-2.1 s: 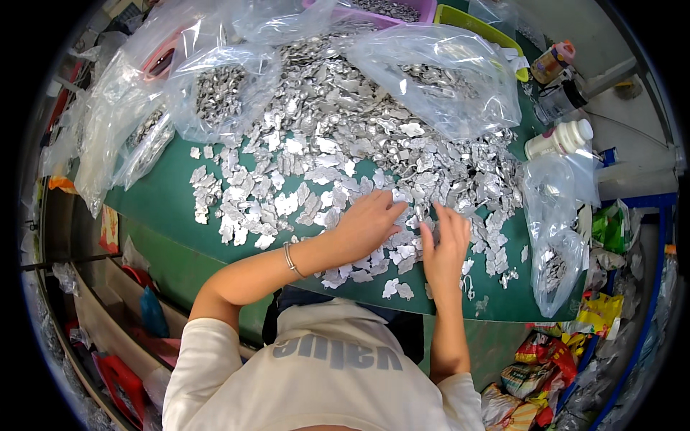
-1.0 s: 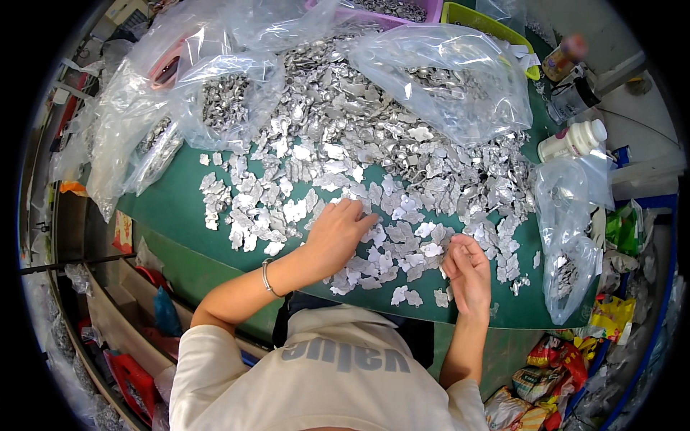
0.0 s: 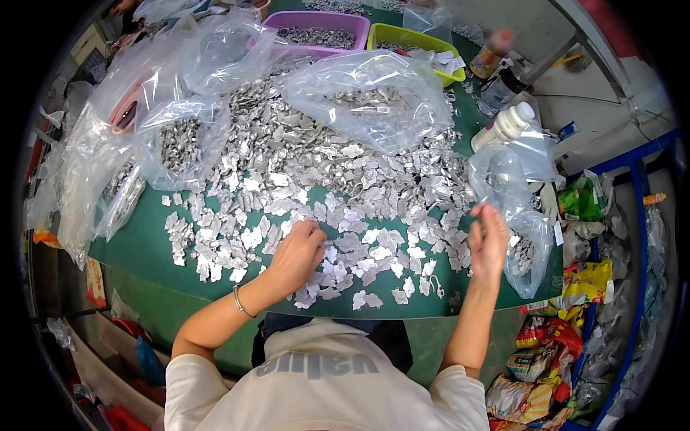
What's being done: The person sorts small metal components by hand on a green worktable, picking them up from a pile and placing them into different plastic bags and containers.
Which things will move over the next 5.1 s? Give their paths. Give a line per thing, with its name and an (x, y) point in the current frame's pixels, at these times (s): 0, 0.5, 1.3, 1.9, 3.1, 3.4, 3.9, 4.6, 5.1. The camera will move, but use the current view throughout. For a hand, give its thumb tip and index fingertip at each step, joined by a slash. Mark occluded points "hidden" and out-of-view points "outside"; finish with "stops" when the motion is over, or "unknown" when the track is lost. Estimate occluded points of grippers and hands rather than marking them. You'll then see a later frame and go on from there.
left hand: (320, 250)/(323, 240) (326, 251)/(322, 240) (219, 239)/(208, 230) (244, 255)/(238, 245) (191, 253)/(188, 244) (201, 242)/(196, 233) (205, 238)/(199, 234) (177, 232)/(182, 228) (215, 253)/(211, 238)
right hand: (482, 208)/(477, 205) (364, 244)/(360, 231) (315, 214)/(306, 234) (252, 241)/(249, 243) (226, 220)/(226, 210) (230, 227)/(234, 214) (210, 205)/(214, 201) (188, 217)/(186, 204) (242, 242)/(230, 233)

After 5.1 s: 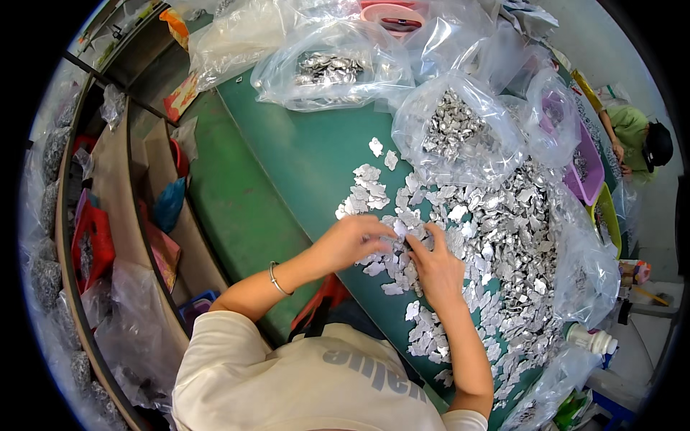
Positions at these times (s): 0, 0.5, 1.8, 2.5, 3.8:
left hand: (386, 247)/(395, 231) (375, 253)/(379, 232) (421, 219)/(426, 206) (409, 177)/(407, 187) (412, 249)/(417, 244)
right hand: (411, 257)/(410, 240) (399, 248)/(399, 235) (447, 221)/(449, 214) (432, 219)/(439, 213) (418, 257)/(429, 253)

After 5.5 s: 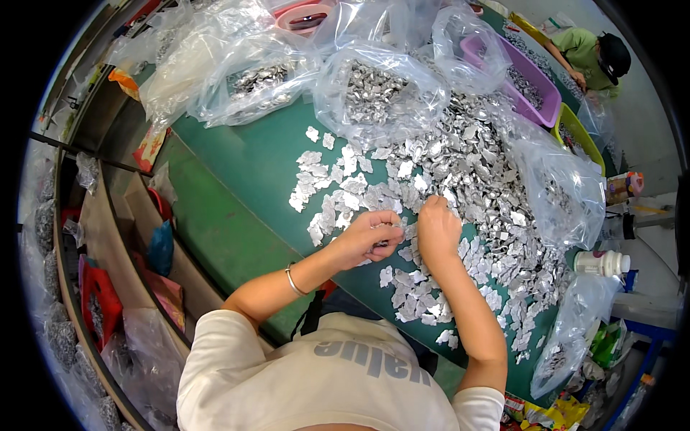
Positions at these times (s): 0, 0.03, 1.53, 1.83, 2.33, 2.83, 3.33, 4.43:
handful of small shiny metal parts: (378, 244) (378, 243) (356, 236) (358, 238) (357, 238) hidden hidden hidden
handful of small shiny metal parts: hidden hidden (450, 235) (451, 246) (558, 221) hidden hidden hidden
left hand: (397, 230)/(397, 233) (396, 228)/(395, 232) (371, 214)/(383, 215) (373, 216)/(385, 216) (373, 217)/(381, 218) (418, 202)/(415, 191) (415, 188)/(410, 194) (362, 196)/(370, 194)
right hand: (432, 212)/(433, 211) (432, 211)/(434, 210) (454, 211)/(449, 216) (462, 226)/(455, 222) (568, 212)/(563, 208) (463, 225)/(466, 216) (462, 224)/(469, 213) (417, 241)/(418, 226)

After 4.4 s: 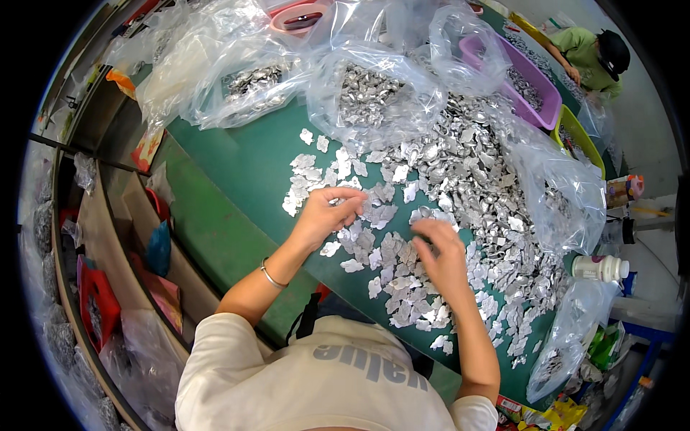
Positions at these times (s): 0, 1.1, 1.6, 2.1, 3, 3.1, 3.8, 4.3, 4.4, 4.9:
handful of small shiny metal parts: hidden hidden hidden hidden (358, 250) (360, 251) (362, 261) (370, 231) (365, 206) (374, 88)
left hand: (358, 201)/(365, 198) (397, 230)/(395, 242) (378, 169)/(381, 160) (371, 174)/(375, 174) (379, 227)/(390, 232) (382, 229)/(392, 233) (380, 240)/(391, 243) (367, 208)/(386, 202) (360, 185)/(379, 178) (359, 62)/(369, 50)
right hand: (413, 247)/(414, 232) (401, 243)/(408, 227) (420, 235)/(423, 232) (438, 224)/(443, 215) (534, 211)/(531, 216) (559, 202)/(563, 206) (565, 307)/(579, 308) (497, 305)/(498, 298) (486, 304)/(486, 298) (478, 306)/(477, 301)

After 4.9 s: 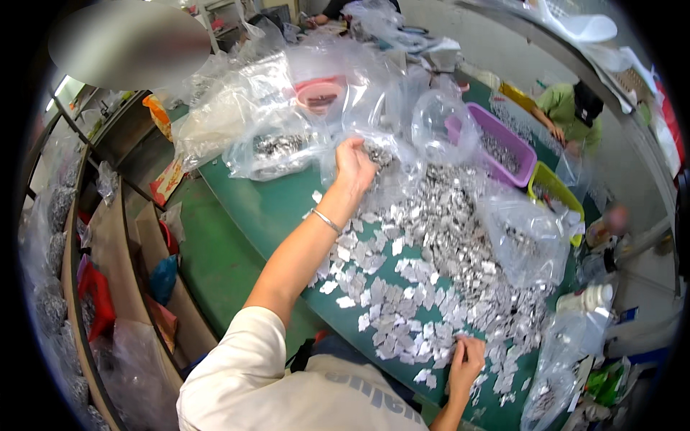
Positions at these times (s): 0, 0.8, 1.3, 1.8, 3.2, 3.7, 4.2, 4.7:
handful of flat grey metal plates: hidden (418, 340) (393, 347) (365, 365) (362, 365) (339, 348) (462, 364) (536, 394)
left hand: (362, 135)/(370, 125) (376, 350)/(393, 342) (367, 336)/(386, 357) (372, 341)/(386, 354) (373, 350)/(379, 364) (354, 336)/(359, 344) (476, 369)/(488, 359) (465, 356)/(479, 367)
right hand: (461, 341)/(461, 337) (434, 360)/(443, 346) (372, 366)/(380, 345) (363, 379)/(366, 362) (375, 208)/(369, 202) (409, 345)/(408, 334) (480, 358)/(478, 337) (549, 391)/(548, 386)

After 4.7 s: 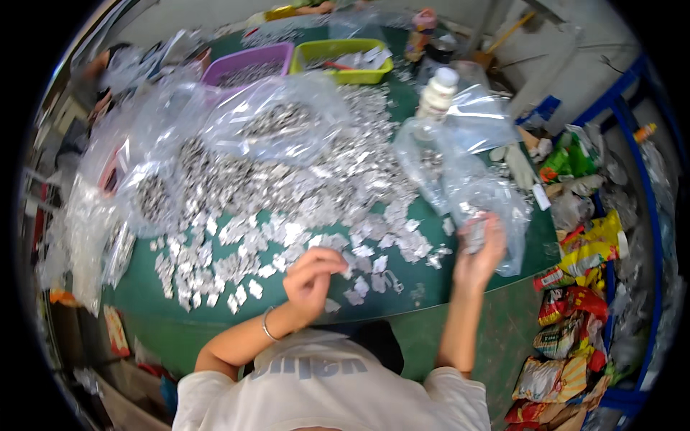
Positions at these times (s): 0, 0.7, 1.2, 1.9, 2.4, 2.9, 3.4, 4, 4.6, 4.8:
handful of flat grey metal plates: (475, 234) (490, 228) stops
larger handful of flat grey metal plates: hidden (333, 271) (331, 269) (322, 269) (311, 330) (314, 337) (312, 333) (307, 337) (297, 346) (297, 342)
small silver metal hook: (395, 282) (395, 282) (419, 268) (422, 269) (422, 269) hidden hidden hidden hidden hidden
left hand: (323, 267)/(342, 268) (325, 283)/(330, 258) (342, 310)/(351, 281) (317, 328)/(337, 330) (310, 313)/(328, 316) (302, 311)/(330, 319) (304, 313)/(322, 316) (315, 314)/(333, 321) (296, 323)/(313, 325) (299, 320)/(318, 314)
right hand: (487, 221)/(482, 217) (489, 240)/(493, 225) (422, 278)/(428, 263) (330, 296)/(333, 265) (308, 350)/(294, 331) (303, 319)/(291, 293) (317, 357)/(305, 343) (318, 358)/(305, 348) (314, 342)/(306, 324) (332, 336)/(330, 312)

